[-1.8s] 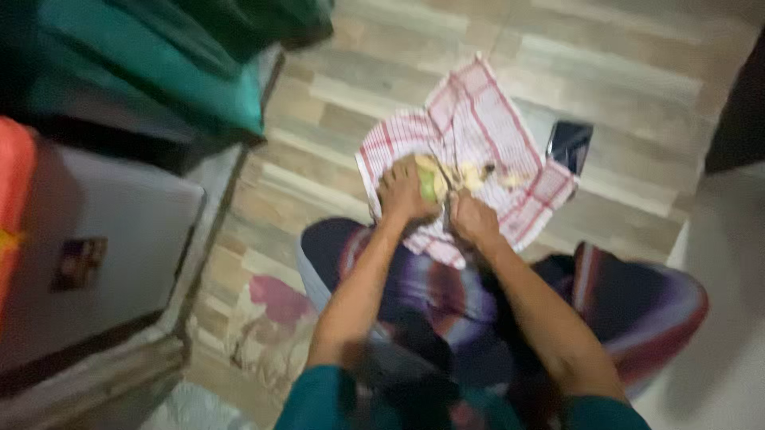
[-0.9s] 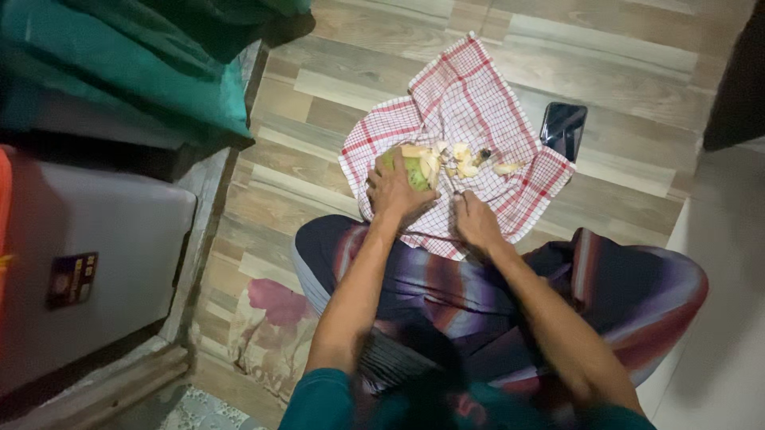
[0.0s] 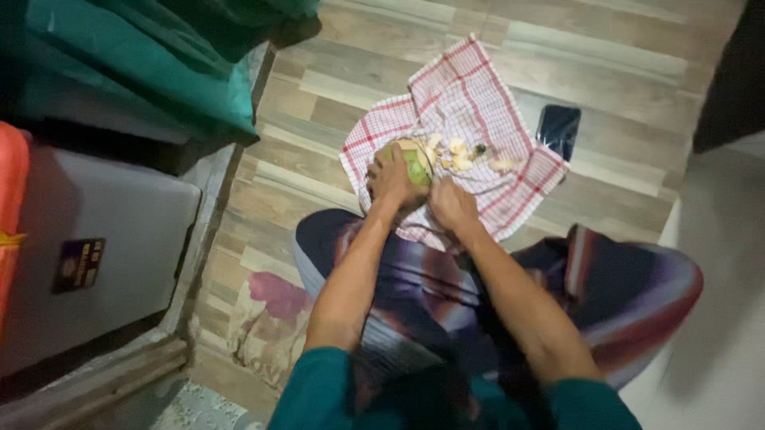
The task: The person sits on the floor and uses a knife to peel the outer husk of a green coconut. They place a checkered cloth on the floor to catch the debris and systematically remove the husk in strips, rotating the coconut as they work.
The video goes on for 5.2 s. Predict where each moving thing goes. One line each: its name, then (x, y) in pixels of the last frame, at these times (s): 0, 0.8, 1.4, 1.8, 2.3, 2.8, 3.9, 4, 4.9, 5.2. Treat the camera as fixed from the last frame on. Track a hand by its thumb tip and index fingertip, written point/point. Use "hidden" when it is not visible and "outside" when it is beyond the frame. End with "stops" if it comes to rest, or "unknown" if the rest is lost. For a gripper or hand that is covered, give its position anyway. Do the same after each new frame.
knife: (429, 166) (429, 158) (433, 162) (435, 166) (453, 163) (451, 167) (434, 179) (434, 182) (434, 177) (427, 165)
right hand: (434, 175)/(443, 182) (434, 177)/(443, 182) (440, 185)/(452, 190) (443, 185)/(455, 186) (458, 173)/(465, 177) (459, 186)/(471, 192) (440, 196)/(451, 200) (439, 195)/(451, 200) (439, 193)/(448, 202) (428, 174)/(441, 183)

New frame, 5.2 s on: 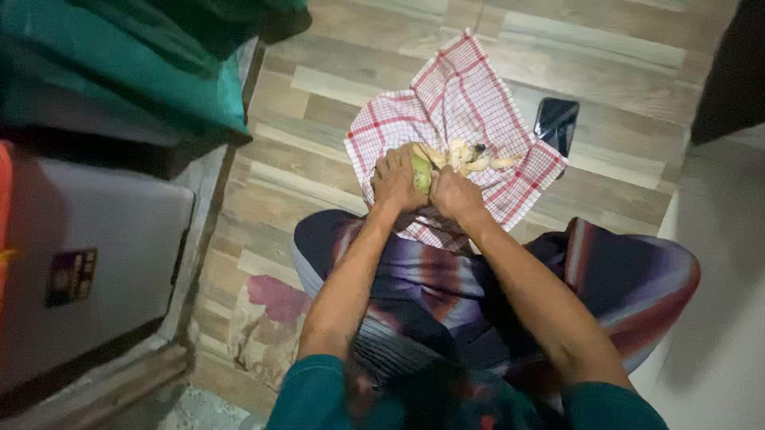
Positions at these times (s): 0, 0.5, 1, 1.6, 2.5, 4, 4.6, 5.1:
knife: (432, 164) (433, 163) (436, 166) (437, 163) (448, 174) (436, 169) (439, 166) (443, 165)
left hand: (434, 192)/(404, 143) (434, 189)/(407, 146) (430, 202)/(408, 149) (429, 206)/(409, 147) (427, 209)/(410, 147) (430, 202)/(399, 152) stops
right hand: (434, 173)/(446, 182) (438, 176)/(449, 185) (443, 180)/(454, 183) (441, 170)/(454, 174) (456, 184)/(460, 188) (443, 186)/(455, 186) (447, 174)/(457, 177) (449, 176)/(463, 183)

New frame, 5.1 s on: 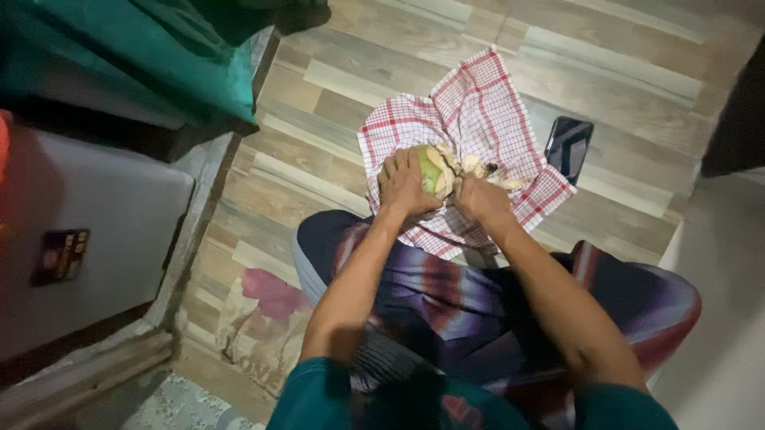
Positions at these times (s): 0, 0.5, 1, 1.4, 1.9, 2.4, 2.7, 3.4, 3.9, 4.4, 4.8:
knife: (452, 167) (453, 169) (448, 146) (453, 164) (454, 160) (453, 157) (449, 155) (457, 162) (442, 168) (445, 179) (443, 178)
left hand: (436, 202)/(412, 149) (435, 201)/(411, 146) (444, 191)/(412, 144) (439, 197)/(412, 147) (440, 196)/(411, 145) (448, 188)/(409, 145) (439, 196)/(406, 145) (431, 201)/(401, 140) stops
right hand: (457, 178)/(470, 186) (460, 182)/(473, 187) (455, 168)/(455, 172) (456, 175)/(469, 180) (457, 171)/(469, 178) (458, 174)/(469, 180) (462, 172)/(474, 177) (467, 182)/(472, 189) (451, 194)/(461, 196) (447, 184)/(454, 189) (448, 198)/(458, 203)

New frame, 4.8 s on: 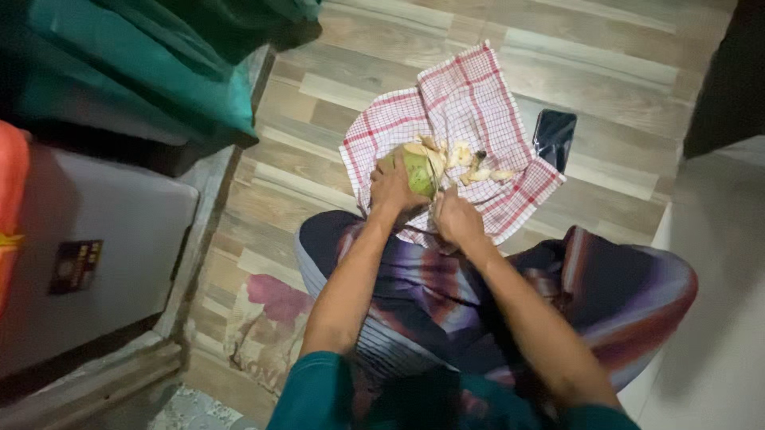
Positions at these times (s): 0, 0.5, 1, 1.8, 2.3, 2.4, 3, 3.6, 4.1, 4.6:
knife: (435, 182) (436, 174) (440, 184) (433, 154) (448, 171) (456, 167) (448, 179) (437, 178) (442, 181) (439, 171)
left hand: (427, 202)/(394, 147) (427, 203)/(400, 155) (429, 204)/(400, 144) (427, 202)/(395, 147) (430, 205)/(398, 148) (429, 209)/(401, 149) (431, 199)/(394, 144) (430, 197)/(395, 143) (433, 198)/(396, 143) (438, 189)/(396, 146)
right hand: (440, 200)/(451, 206) (437, 180)/(447, 186) (444, 198)/(457, 203) (441, 175)/(443, 181) (456, 189)/(470, 189) (467, 184)/(480, 179) (454, 198)/(457, 203) (439, 192)/(451, 195) (447, 202)/(458, 206) (439, 179)/(451, 183)

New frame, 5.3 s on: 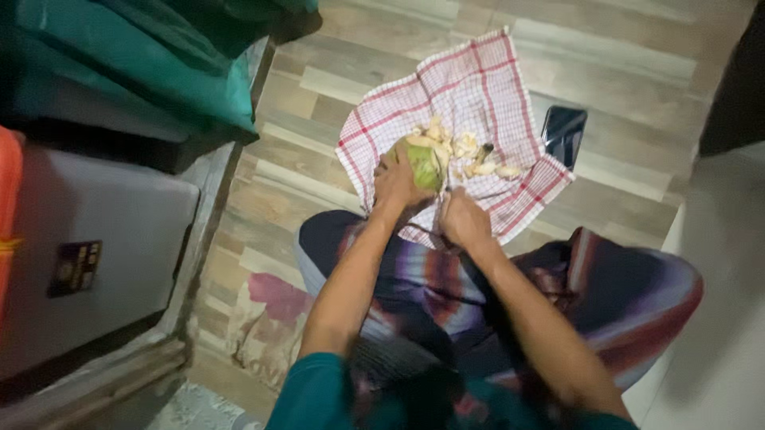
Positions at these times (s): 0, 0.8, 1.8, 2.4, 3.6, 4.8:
green coconut: (415, 165) (417, 165) (420, 168) (417, 171) (399, 152) (429, 159)
knife: (448, 178) (460, 168) (443, 168) (456, 183) (471, 189) (455, 213)
left hand: (433, 194)/(395, 140) (431, 198)/(398, 141) (437, 197)/(403, 146) (432, 201)/(401, 149) (388, 148)/(372, 122) (423, 161)/(407, 134)
right hand: (445, 194)/(457, 197) (468, 191)/(479, 195) (454, 193)/(457, 198) (460, 195)/(466, 201) (473, 200)/(484, 208) (451, 243)/(461, 250)

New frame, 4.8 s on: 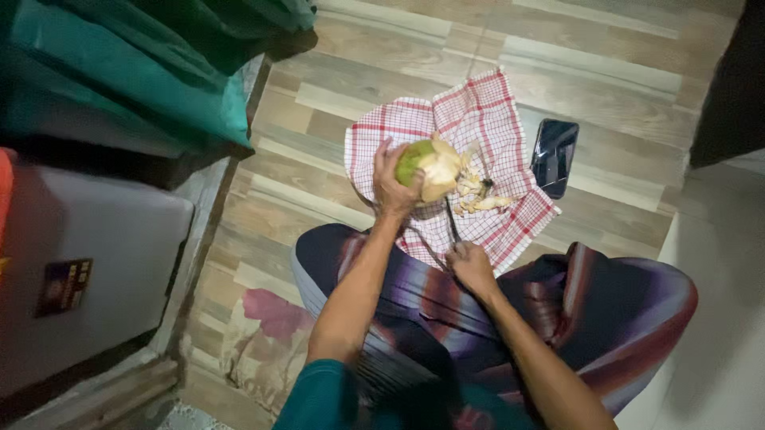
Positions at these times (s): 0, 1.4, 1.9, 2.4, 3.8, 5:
green coconut: (426, 170) (439, 184) (436, 185) stops
knife: (452, 222) (484, 196) (480, 203) (463, 195) (460, 172) (476, 192)
left hand: (420, 172)/(404, 145) (443, 208)/(428, 154) (443, 210)/(425, 155) (451, 197)/(418, 153) (455, 186)/(416, 150) (448, 193)/(417, 150)
right hand: (449, 252)/(459, 258) (487, 219)/(487, 225) (482, 216)/(485, 222) (468, 212)/(474, 217) (459, 176)/(468, 187) (471, 201)/(476, 208)

